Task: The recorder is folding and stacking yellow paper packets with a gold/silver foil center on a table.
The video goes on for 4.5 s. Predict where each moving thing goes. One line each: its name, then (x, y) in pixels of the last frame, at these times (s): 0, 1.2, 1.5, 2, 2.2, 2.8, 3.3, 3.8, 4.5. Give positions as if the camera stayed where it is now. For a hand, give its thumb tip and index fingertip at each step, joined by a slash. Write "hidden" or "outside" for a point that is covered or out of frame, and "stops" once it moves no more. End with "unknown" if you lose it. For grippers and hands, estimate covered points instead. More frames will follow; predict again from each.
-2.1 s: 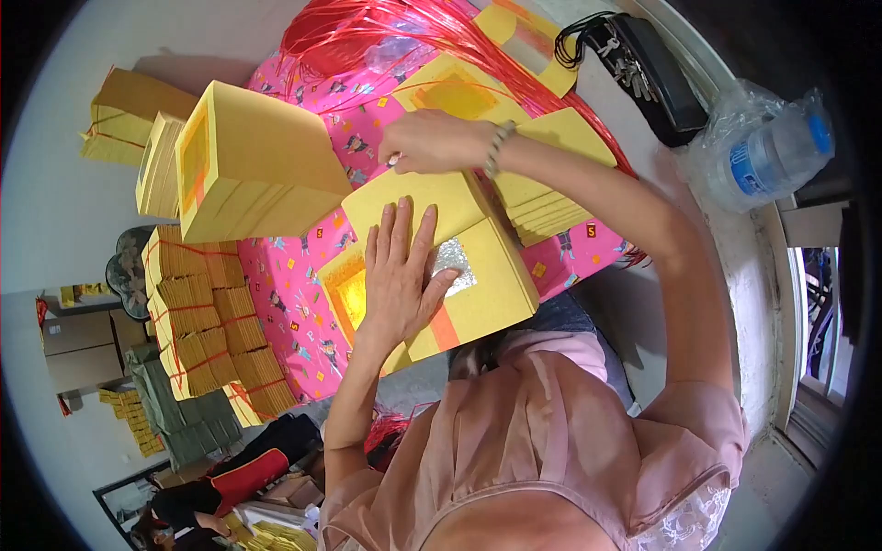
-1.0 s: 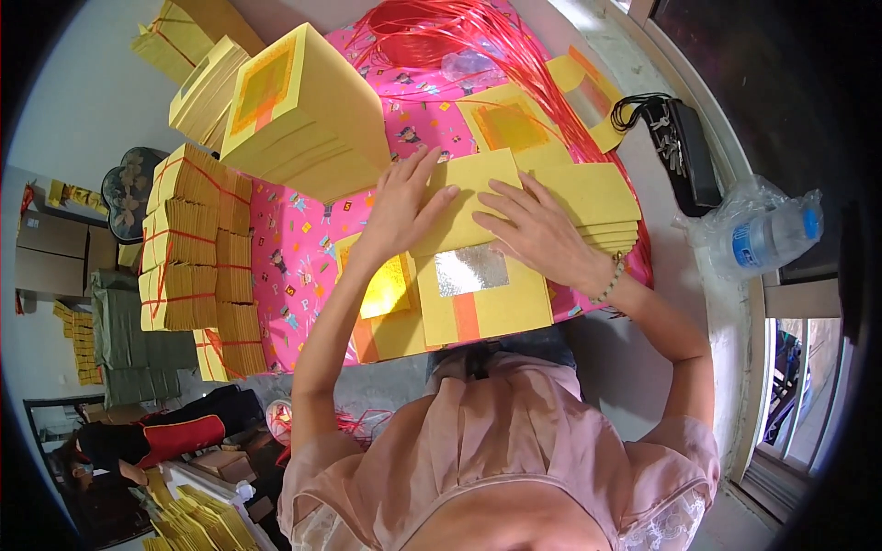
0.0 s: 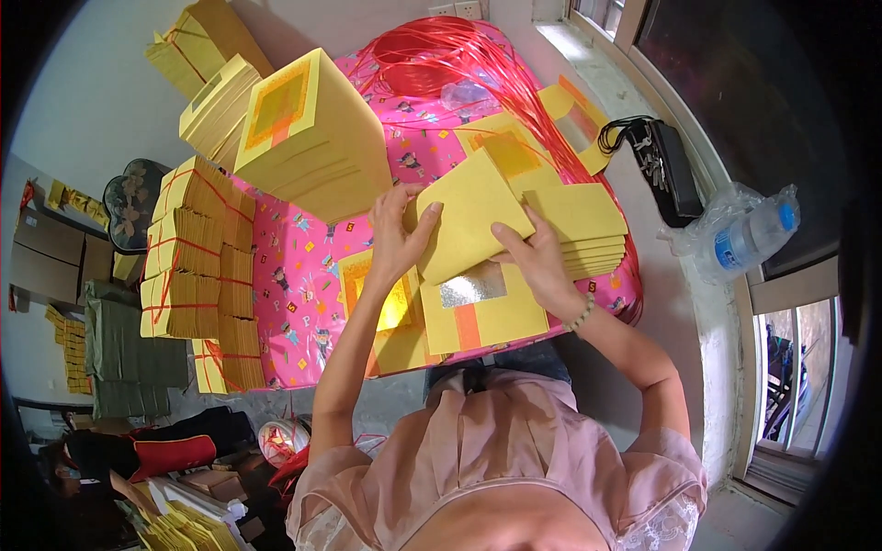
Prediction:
yellow paper packet with silver foil: (471, 216) (522, 239) (521, 241) (515, 234) (516, 226) (537, 215) (547, 235) (545, 252) (558, 242)
left hand: (438, 208)/(421, 192) (518, 232)/(511, 204) (515, 233)/(506, 208) (501, 227)/(495, 197) (500, 212)/(495, 183) (530, 186)/(527, 171) (540, 212)/(532, 190) (541, 225)/(539, 197) (560, 211)/(559, 196)
right hand: (494, 226)/(493, 210) (570, 221)/(568, 207) (567, 221)/(563, 208) (535, 222)/(538, 189) (527, 224)/(526, 199) (553, 197)/(546, 184) (582, 192)/(565, 187) (587, 233)/(568, 234) (575, 275)/(559, 281)

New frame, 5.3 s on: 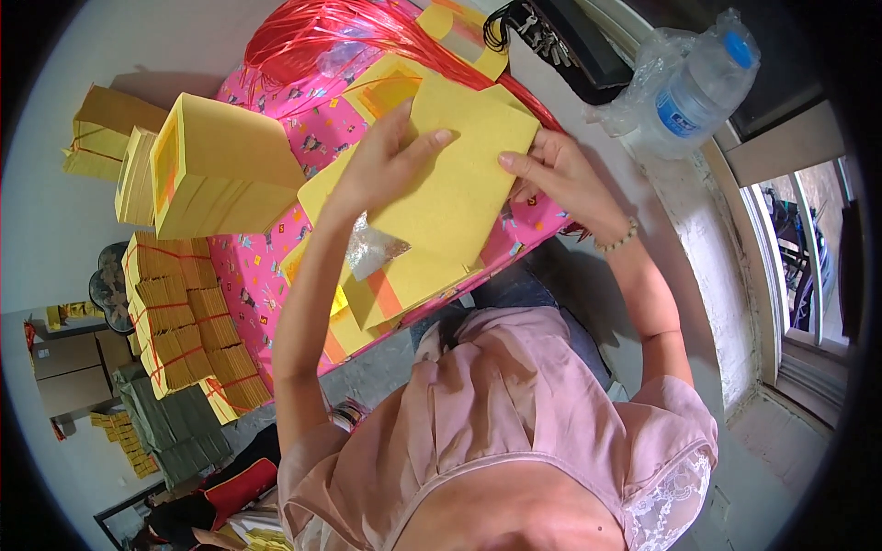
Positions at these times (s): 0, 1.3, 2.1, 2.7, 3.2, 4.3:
yellow paper packet with silver foil: (458, 168) (472, 142) (489, 138) (488, 141) (490, 147) (489, 124)
left hand: (448, 130)/(447, 110) (500, 122)/(474, 107) (497, 121)/(481, 112) (499, 127)/(482, 115) (504, 134)/(481, 112) (339, 329)/(315, 312)
right hand: (502, 152)/(495, 147) (489, 148)/(500, 115) (513, 169)/(539, 124) (508, 171)/(534, 115) (494, 204)/(481, 171) (384, 257)/(368, 242)

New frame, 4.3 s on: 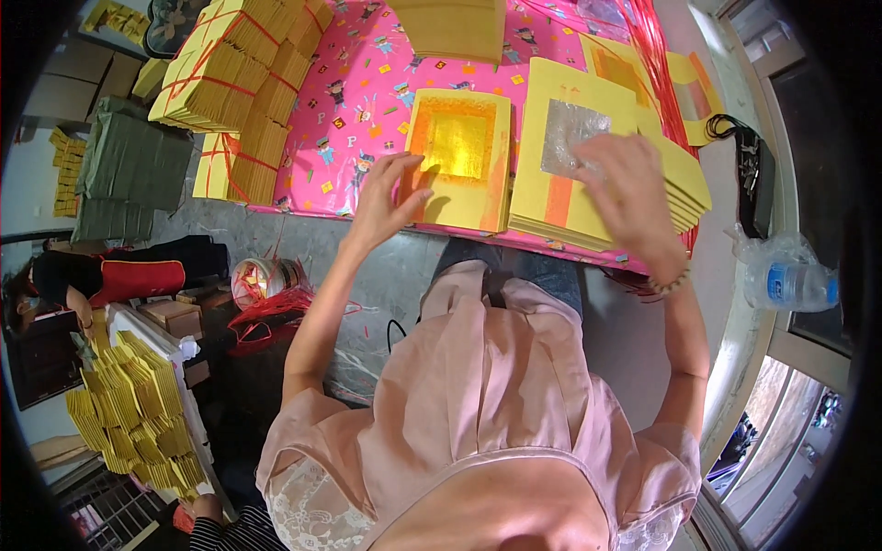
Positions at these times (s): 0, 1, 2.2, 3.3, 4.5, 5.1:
yellow paper packet with gold foil: (458, 156) (458, 156) (455, 150) (457, 141) (465, 122) (468, 126)
left hand: (428, 193)/(418, 158) (429, 235)/(406, 174) (415, 219)/(413, 196) (417, 179)/(425, 164) (442, 112)/(424, 90) (469, 110)/(467, 95)
right hand: (585, 177)/(583, 155) (458, 232)/(450, 197) (453, 212)/(458, 211) (447, 197)/(448, 179) (426, 172)/(448, 127) (423, 168)/(446, 135)

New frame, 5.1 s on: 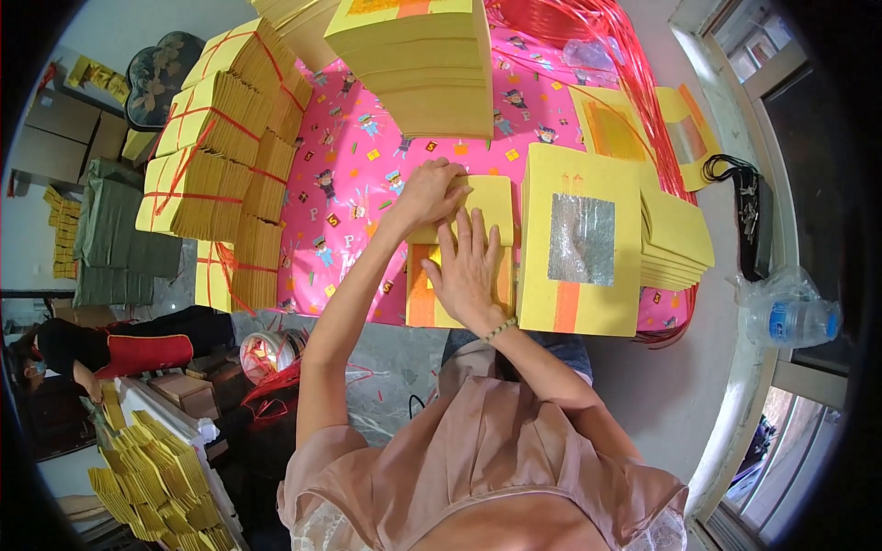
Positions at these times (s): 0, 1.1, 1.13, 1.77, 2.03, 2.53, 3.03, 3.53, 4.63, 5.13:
yellow paper packet with gold foil: (466, 209) (464, 213) (464, 213) (465, 213) (463, 215) (462, 216) (464, 215) (458, 215) (459, 205) (388, 240)
left hand: (465, 191)/(461, 173) (466, 191)/(459, 173) (466, 190)/(460, 173) (468, 191)/(460, 177) (466, 191)/(460, 176) (468, 191)/(460, 173) (429, 181)/(414, 159) (419, 227)/(397, 218) (421, 217)/(403, 202) (352, 258)/(345, 239)
right hand: (425, 262)/(444, 225) (420, 269)/(434, 227) (420, 269)/(434, 227) (422, 273)/(426, 239) (440, 276)/(482, 228) (414, 285)/(418, 246) (429, 275)/(439, 234) (446, 258)/(463, 217) (446, 258)/(465, 214) (449, 262)/(473, 218)

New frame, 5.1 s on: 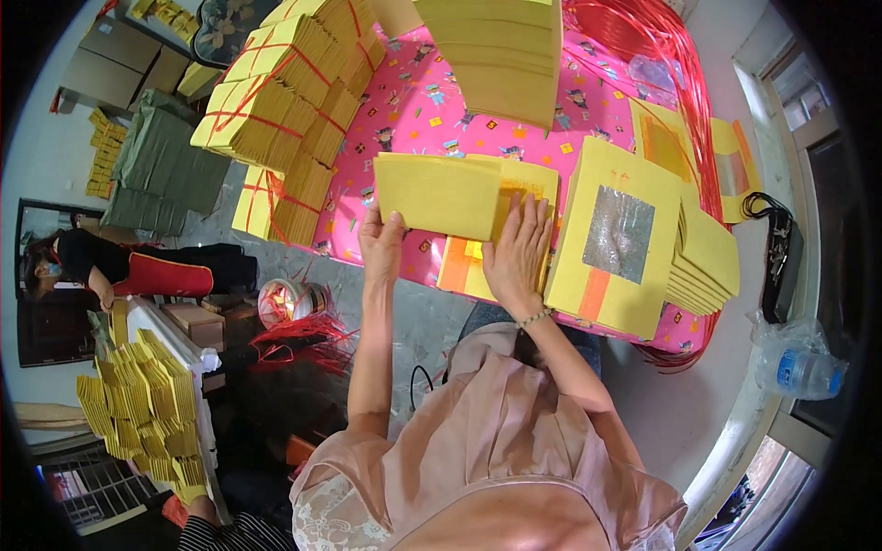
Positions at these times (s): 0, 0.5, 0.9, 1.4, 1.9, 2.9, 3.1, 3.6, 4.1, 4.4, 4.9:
yellow paper packet with gold foil: (437, 196) (397, 210) (397, 212) (385, 207) stops
yellow paper packet with gold foil: (499, 227) (499, 227) (499, 227) (499, 220) (498, 219) (509, 196) stops
left hand: (396, 210)/(393, 193) (359, 217)/(353, 205) (361, 215)/(345, 199) (446, 281)/(453, 254) (449, 282)/(454, 259) (486, 183)/(477, 165) (488, 176)/(484, 155) (509, 169)/(510, 157) (514, 167)/(513, 159) stops
right hand: (488, 234)/(520, 196) (477, 296)/(482, 252) (495, 294)/(492, 269) (497, 281)/(500, 271) (498, 278)/(500, 270) (477, 254)/(495, 211) (474, 243)/(497, 196) (471, 242)/(490, 199) (466, 234)/(492, 194) stops

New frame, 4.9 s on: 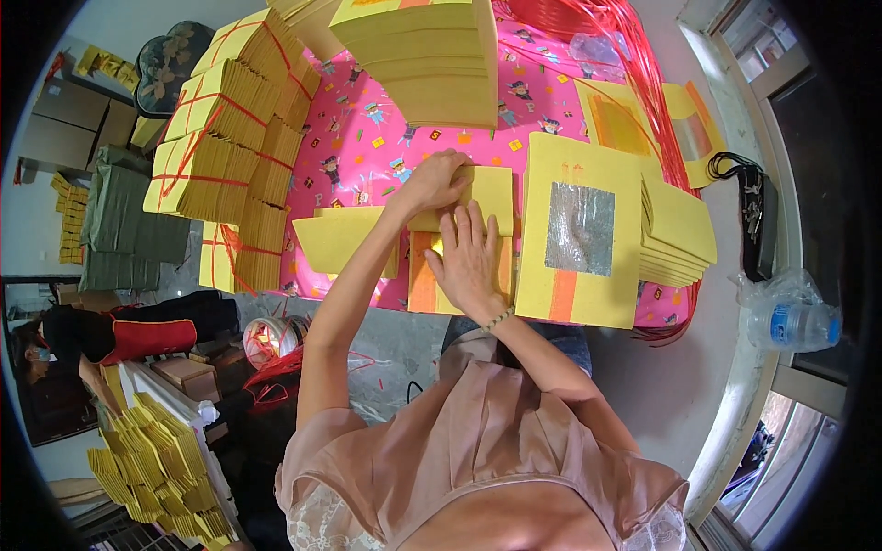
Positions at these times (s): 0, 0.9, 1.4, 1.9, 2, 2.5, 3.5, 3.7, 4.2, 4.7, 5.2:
yellow paper packet with gold foil: (466, 200) (467, 202) (467, 202) (465, 199) (467, 199) (465, 198) (451, 208) (420, 202) (346, 235) (354, 234) (359, 236)
left hand: (464, 181)/(468, 160) (466, 181)/(470, 165) (468, 181)/(469, 170) (466, 176)/(469, 168) (467, 175)/(471, 163) (428, 221)/(425, 202) (406, 217)/(403, 235) (372, 213)/(375, 222) (305, 246)/(313, 243) (312, 245)/(314, 245) (319, 248)/(312, 249)
right hand: (428, 251)/(448, 214) (428, 264)/(440, 214) (426, 265)/(437, 221) (437, 265)/(463, 221) (427, 266)/(436, 224) (438, 247)/(446, 210) (429, 250)/(428, 233) (437, 257)/(443, 218) (438, 260)/(447, 225) (436, 261)/(444, 228) unknown

